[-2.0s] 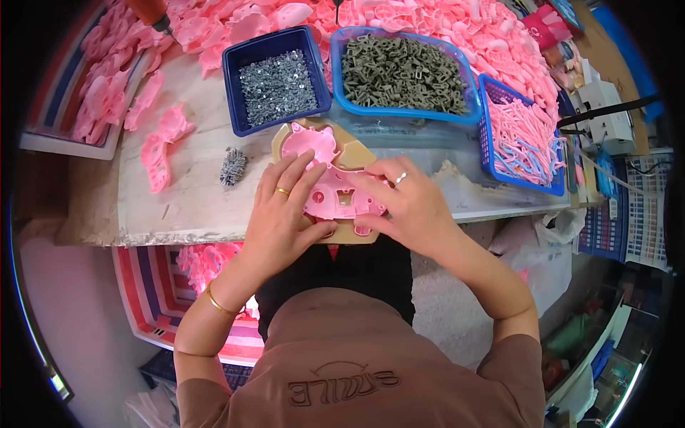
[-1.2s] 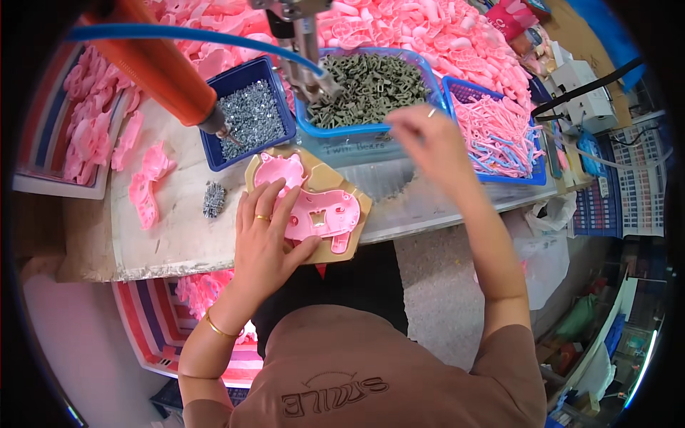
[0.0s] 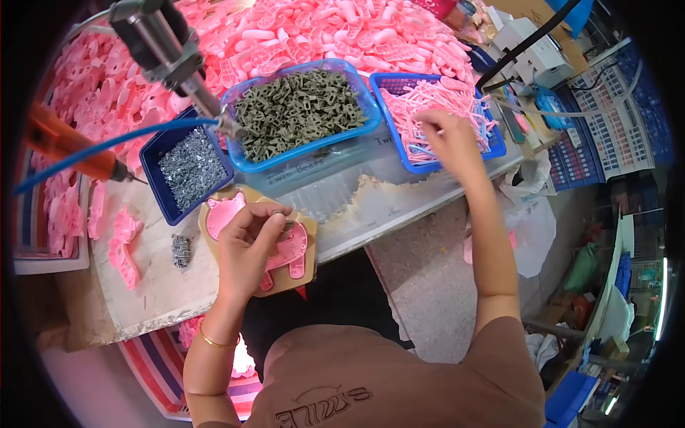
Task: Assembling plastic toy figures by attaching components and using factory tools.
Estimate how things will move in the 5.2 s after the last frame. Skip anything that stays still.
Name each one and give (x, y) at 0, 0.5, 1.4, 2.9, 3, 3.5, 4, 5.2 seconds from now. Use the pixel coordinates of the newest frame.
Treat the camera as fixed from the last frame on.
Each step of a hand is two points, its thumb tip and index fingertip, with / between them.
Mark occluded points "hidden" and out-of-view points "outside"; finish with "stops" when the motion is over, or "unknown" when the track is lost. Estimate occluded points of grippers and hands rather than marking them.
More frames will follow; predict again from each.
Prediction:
pink toy body shell: (268, 242) (268, 242) (268, 242) (252, 238) (252, 239) (258, 237) (254, 240) (264, 239)
orange electric screwdriver: (66, 144) (66, 144) (66, 144) (66, 144) (66, 144) (66, 144) (66, 144) (145, 71)
small gray-green plastic connector: (287, 223) (291, 223) (286, 221) (253, 248) (255, 248) hidden hidden (248, 254)
thin pink plastic lever: hidden (426, 130) (306, 212) (269, 246) (271, 244) (275, 242) hidden (250, 252)
left hand: (280, 217)/(283, 211) (275, 212)/(283, 210) (271, 207)/(278, 209) (258, 274)/(253, 255) (260, 274)/(255, 255) (262, 275)/(257, 255) (264, 275)/(253, 252) (213, 177)/(209, 171)
right hand: (420, 127)/(415, 117) (424, 124)/(428, 127) (313, 216)/(316, 211) (271, 249)/(271, 247) (276, 249)/(271, 243) (293, 246)/(295, 238) (254, 237)/(250, 222) (137, 130)/(152, 90)

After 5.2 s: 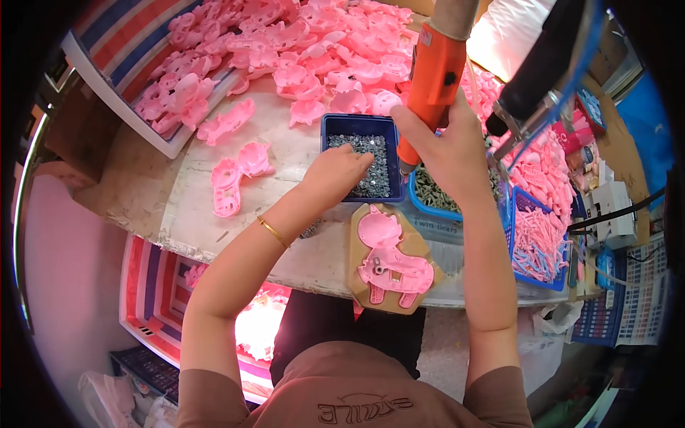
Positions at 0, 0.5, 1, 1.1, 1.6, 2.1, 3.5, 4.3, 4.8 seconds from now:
orange electric screwdriver: (433, 80) (456, 123) (470, 163) (482, 179) (487, 206) (489, 206) (488, 215) (495, 213) (490, 198)
left hand: (361, 181)/(361, 174) (392, 232)/(390, 223) (401, 264)/(401, 251) (400, 271)/(403, 255) (395, 289)/(402, 272) (396, 289)/(402, 271) (400, 285)/(403, 264) (400, 286)/(399, 265) (402, 287)/(405, 264)
right hand: (393, 113)/(413, 92) (409, 171)/(401, 139) (418, 208)/(415, 173) (418, 227)/(418, 192) (434, 233)/(436, 221) (434, 234)/(437, 217) (425, 242)/(429, 233) (432, 237)/(436, 227) (432, 229)/(436, 210)

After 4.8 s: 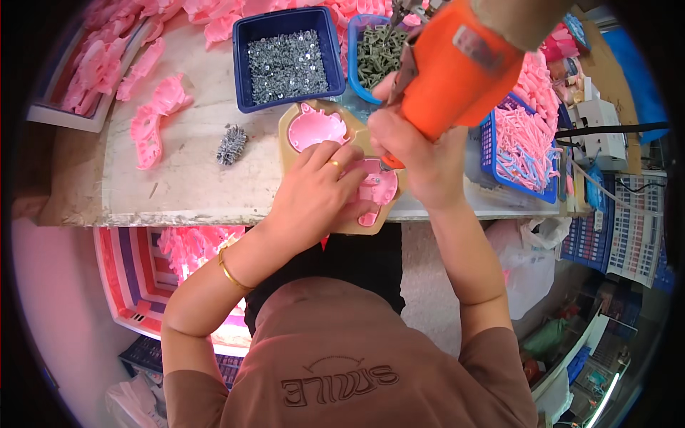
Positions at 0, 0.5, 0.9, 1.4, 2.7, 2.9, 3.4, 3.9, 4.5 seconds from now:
orange electric screwdriver: (458, 73) outside stops
black and silver pneumatic screwdriver: (412, 11) (412, 11) (441, 11) (444, 41) outside stops
pink toy leg piece: hidden hidden hidden hidden hidden (490, 52) (378, 172) (361, 172) (356, 196)
left hand: (362, 203)/(360, 174) (337, 222)/(346, 187) (345, 218)/(346, 182) (349, 217)/(348, 179) (210, 281)/(201, 239) (287, 254)/(302, 208) (366, 173)/(375, 165) (344, 205)/(355, 178) (348, 235)/(357, 209)

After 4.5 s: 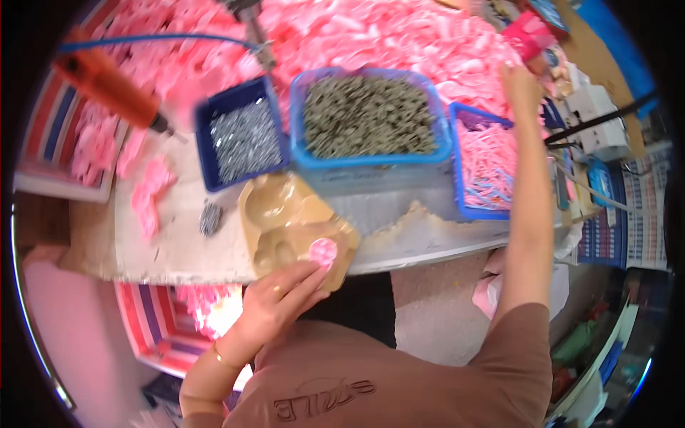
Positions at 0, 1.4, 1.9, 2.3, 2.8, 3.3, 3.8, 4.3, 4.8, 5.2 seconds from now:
pink toy body shell: (150, 193) (252, 207) (293, 230) (295, 231) (295, 233) (292, 232) (295, 231) (295, 232) (305, 237) (305, 237)
small gray-green plastic connector: hidden hidden hidden hidden hidden hidden hidden hidden (321, 201) (343, 226)
pink toy leg piece: (322, 254) hidden (287, 275) stops
left hand: (317, 290)/(319, 268) (275, 278)/(263, 267) (290, 272)/(267, 230) (302, 275)/(283, 223) (307, 269)/(286, 221) (306, 263)/(286, 221) (308, 267)/(287, 229) (298, 259)/(282, 226) (318, 207)/(322, 196) (330, 221)/(334, 217)
right hand: (500, 64)/(511, 76) (273, 255)/(275, 228) (329, 233)/(321, 205) (339, 265)/(322, 227) (336, 265)/(324, 233) (340, 260)/(344, 245) (339, 131)/(336, 124) (339, 131)/(335, 123) (334, 207)/(331, 199) (483, 142)/(482, 135)

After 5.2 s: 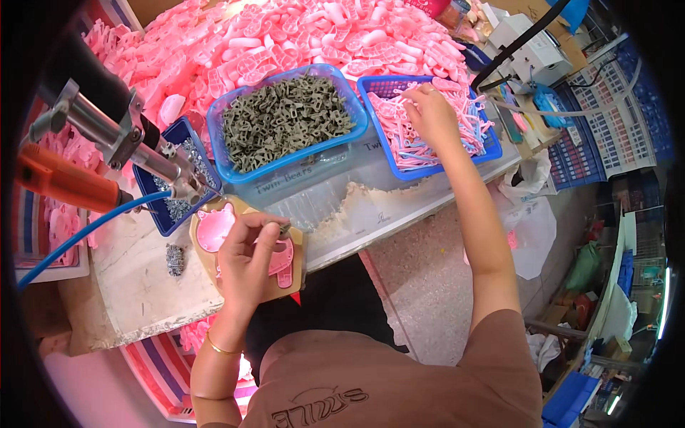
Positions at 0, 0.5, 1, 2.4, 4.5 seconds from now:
pink toy body shell: (252, 246) (252, 246) (252, 246) (239, 253) (241, 254)
small gray-green plastic connector: (284, 228) (274, 227) (272, 239) (237, 262) (241, 263)
thin pink plastic lever: hidden (369, 171) (281, 238) (249, 260) (261, 254)
left hand: (269, 227)/(273, 222) (260, 221)/(267, 218) (264, 225)/(269, 230) (220, 262)/(218, 254) (223, 263)/(211, 251)
right hand: (406, 103)/(403, 97) (356, 149)/(350, 141) (289, 243)/(292, 226) (258, 264)/(254, 254) (88, 193)/(79, 147)

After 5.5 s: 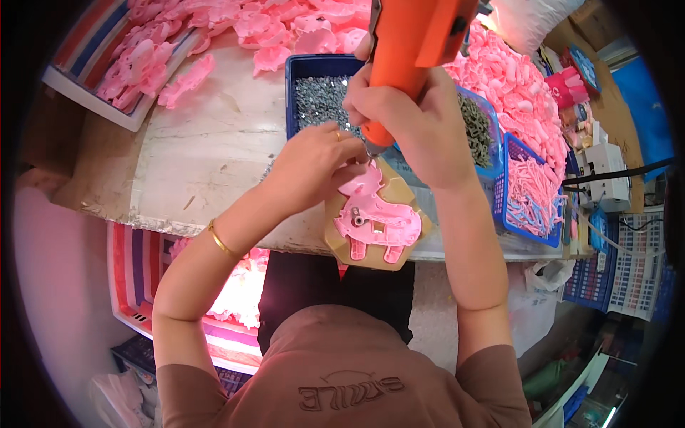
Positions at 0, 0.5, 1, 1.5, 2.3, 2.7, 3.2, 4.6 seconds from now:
pink toy body shell: (372, 212) (376, 217) (378, 206) (377, 210) (376, 204) (376, 208) (376, 211) (325, 266)
orange electric screwdriver: (412, 48) (441, 86) (487, 140) (490, 147) (469, 118) (322, 46) stops
black and silver pneumatic screwdriver: (473, 58) (473, 58) (473, 58) (473, 58) (473, 58) (473, 58) (491, 85) (468, 27)
pink toy leg piece: (393, 254) (393, 254) (393, 254) (393, 254) (393, 254) (393, 254) (393, 254) (343, 316)
left hand: (357, 168)/(353, 160) (374, 208)/(372, 192) (383, 242)/(390, 221) (382, 239)/(387, 223) (380, 242)/(386, 223) (363, 253)/(371, 233) (362, 252)/(377, 220) (298, 298)/(293, 286)
right hand: (353, 91)/(358, 59) (382, 138)/(373, 98) (421, 177)/(425, 147) (424, 179)/(428, 150) (408, 169)/(417, 128) (576, 83)/(577, 31) outside (539, 21)/(517, 4)

